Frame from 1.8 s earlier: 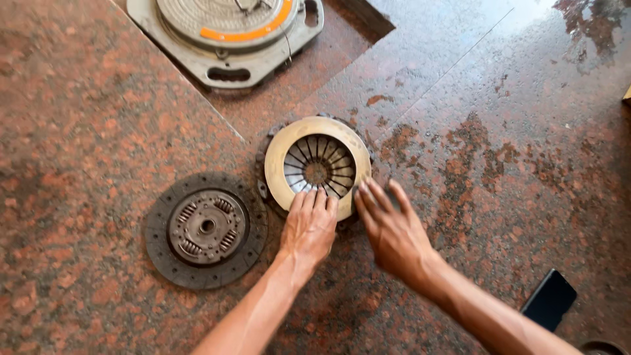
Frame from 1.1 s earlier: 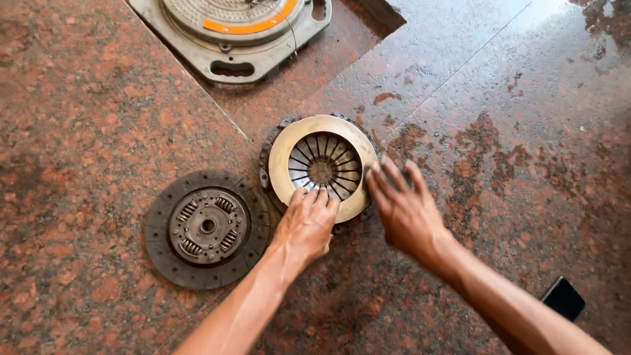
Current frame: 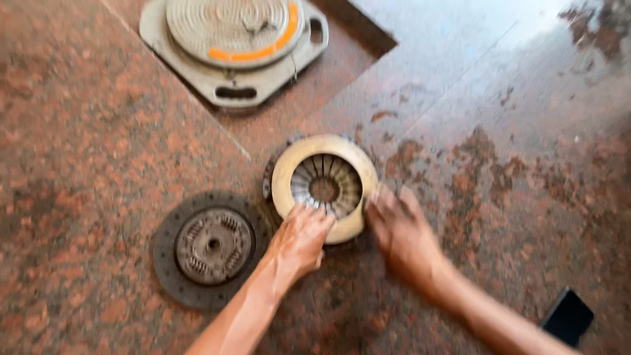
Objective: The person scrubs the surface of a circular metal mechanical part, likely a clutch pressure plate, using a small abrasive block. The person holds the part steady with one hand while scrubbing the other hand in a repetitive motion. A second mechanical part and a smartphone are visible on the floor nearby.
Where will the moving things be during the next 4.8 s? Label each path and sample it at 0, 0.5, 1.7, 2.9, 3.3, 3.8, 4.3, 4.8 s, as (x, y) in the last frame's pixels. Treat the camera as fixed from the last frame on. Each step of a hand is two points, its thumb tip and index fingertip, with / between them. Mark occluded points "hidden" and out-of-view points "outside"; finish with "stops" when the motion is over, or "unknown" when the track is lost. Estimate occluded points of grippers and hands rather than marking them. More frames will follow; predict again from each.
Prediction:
small dark abrasive block: (366, 203) (364, 193) (368, 191) (357, 214) (360, 184) (366, 199) (366, 193) (362, 200)
left hand: (318, 245)/(328, 223) (293, 243)/(318, 221) (328, 243)/(329, 211) (322, 239)/(317, 211) (309, 233)/(312, 213) (315, 237)/(317, 213) (317, 253)/(324, 225) (312, 251)/(320, 223)
right hand: (392, 250)/(370, 203) (402, 232)/(368, 194) (399, 222)/(369, 188) (364, 225)/(357, 210) (360, 194)/(361, 183) (363, 198)/(365, 194) (369, 200)/(373, 197) (364, 200)/(367, 193)

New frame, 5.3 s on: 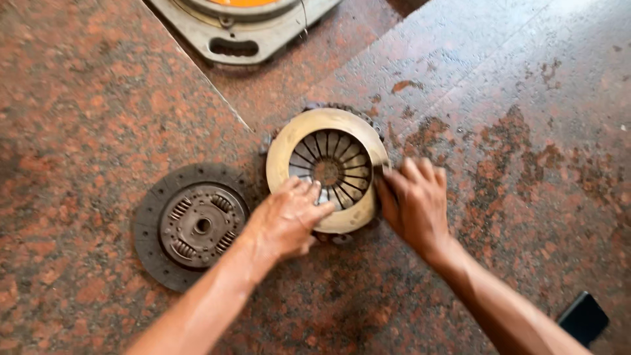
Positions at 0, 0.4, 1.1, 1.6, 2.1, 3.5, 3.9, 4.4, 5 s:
small dark abrasive block: (379, 172) (386, 173) (385, 169) (375, 192) (383, 183) (383, 161) (374, 177) (376, 175) (374, 184)
left hand: (308, 246)/(331, 208) (365, 244)/(347, 174) (357, 236)/(352, 191) (339, 244)/(345, 199) (339, 245)/(341, 213) (336, 242)/(338, 203) (335, 243)/(337, 207) (332, 249)/(334, 208) (330, 253)/(334, 217)

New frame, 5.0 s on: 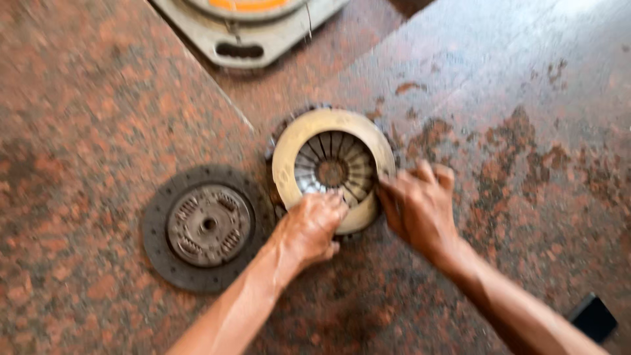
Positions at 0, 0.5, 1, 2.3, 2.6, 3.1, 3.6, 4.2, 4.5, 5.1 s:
clutch pressure plate with brass-colored ring: (332, 173) (328, 167) (330, 169) (330, 167) (335, 156) (339, 153) (331, 158) (331, 169) (332, 171) (337, 175)
small dark abrasive block: (380, 181) (380, 162) (376, 187) (383, 167) (388, 156) (380, 180) (386, 153) (384, 166) (383, 173) (385, 189)
left hand: (334, 250)/(339, 214) (331, 240)/(338, 203) (331, 244)/(338, 207) (320, 242)/(336, 205) (301, 223)/(324, 190) (348, 211)/(354, 183) (349, 226)/(344, 194) (328, 244)/(333, 215) (331, 247)/(336, 217) (310, 242)/(324, 213)
right hand: (379, 190)/(378, 181) (379, 172)/(380, 163) (375, 193)/(378, 183) (382, 174)/(384, 163) (386, 167)/(387, 162) (380, 194)/(381, 182) (383, 168)/(384, 161) (381, 184)/(384, 179) (383, 190)/(384, 185) (383, 197)/(385, 190)

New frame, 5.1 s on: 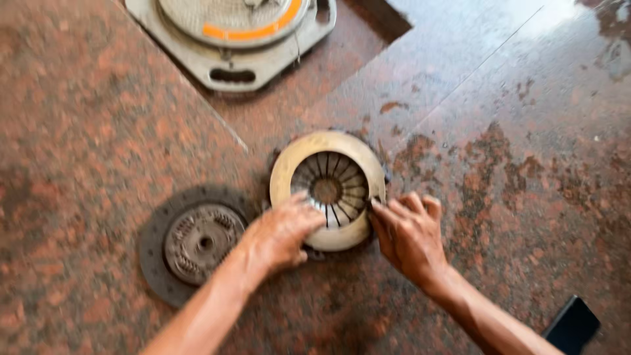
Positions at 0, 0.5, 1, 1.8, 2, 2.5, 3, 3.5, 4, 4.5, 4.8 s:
small dark abrasive block: (374, 203) (376, 169) (367, 208) (360, 213) (374, 185) (365, 208) (376, 178) (372, 202) (373, 179) (374, 201) (374, 208)
left hand: (302, 257)/(315, 227) (290, 247)/(305, 221) (293, 249)/(308, 223) (331, 262)/(329, 206) (342, 250)/(339, 211) (328, 257)/(331, 213) (327, 257)/(331, 218) (320, 256)/(328, 218) (315, 259)/(337, 215) (304, 262)/(332, 221) (300, 262)/(333, 221)
right hand: (372, 212)/(374, 205) (376, 184)/(378, 176) (368, 213)/(369, 208) (363, 224)/(363, 214) (374, 192)/(373, 185) (370, 215)/(370, 209) (379, 189)/(378, 183) (370, 211)/(372, 199) (375, 189)/(372, 180) (375, 210)/(370, 199) (377, 215)/(375, 209)

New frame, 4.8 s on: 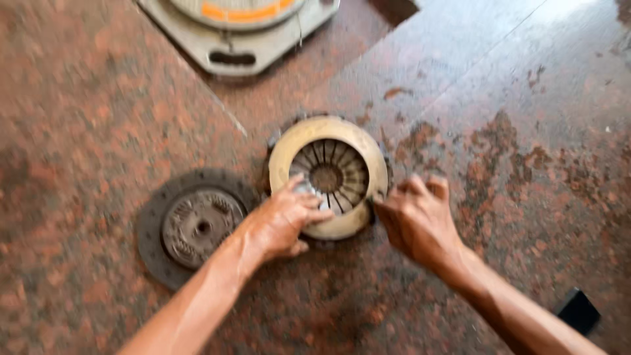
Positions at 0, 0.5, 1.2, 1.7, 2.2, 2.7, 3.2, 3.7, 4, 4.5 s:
small dark abrasive block: (375, 200) (380, 165) (378, 174) (373, 179) (371, 196) (374, 178) (365, 206) (377, 178) (366, 191) (373, 186)
left hand: (301, 253)/(333, 213) (299, 249)/(332, 209) (330, 249)/(335, 203) (315, 238)/(326, 214) (313, 242)/(326, 212) (312, 244)/(322, 218) (310, 244)/(323, 214) (297, 236)/(314, 210) (327, 250)/(330, 192) (338, 234)/(338, 196)
right hand: (378, 207)/(376, 201) (384, 187)/(377, 176) (389, 186)/(376, 177) (401, 202)/(377, 188) (396, 209)/(373, 194) (397, 207)/(373, 187) (394, 218)/(373, 198) (401, 218)/(380, 182) (392, 232)/(372, 191) (397, 230)/(381, 185)

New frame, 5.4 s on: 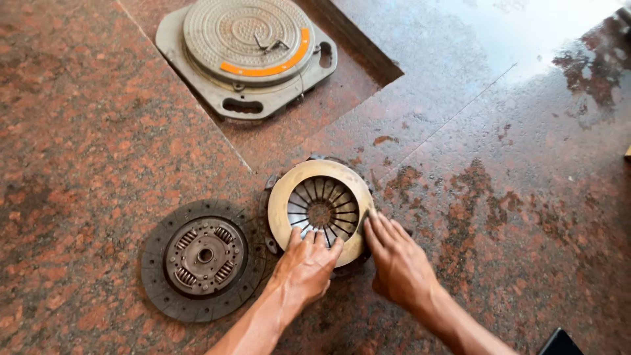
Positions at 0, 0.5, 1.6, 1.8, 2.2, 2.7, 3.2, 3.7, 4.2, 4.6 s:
clutch pressure plate with brass-colored ring: (319, 214) (325, 219) (322, 217) (324, 221) (323, 217) (325, 213) (327, 211) (329, 216) stops
small dark abrasive block: (367, 216) (361, 247) (366, 234) (367, 243) (361, 245) (370, 219) (363, 241) (366, 240) (377, 218) (380, 213)
left hand: (321, 264)/(335, 237) (314, 283)/(334, 248) (302, 285)/(328, 250) (299, 286)/(325, 250) (294, 284)/(324, 247) (328, 291)/(329, 235) (325, 266)/(333, 247) (308, 266)/(325, 252) (302, 273)/(318, 253) (301, 273)/(321, 247)
right hand: (389, 271)/(366, 223) (385, 283)/(366, 237) (393, 279)/(368, 229) (393, 274)/(371, 234) (395, 276)/(361, 239) (395, 248)/(371, 224) (391, 266)/(366, 240) (391, 256)/(372, 229) (395, 251)/(373, 225) (397, 242)/(378, 218)

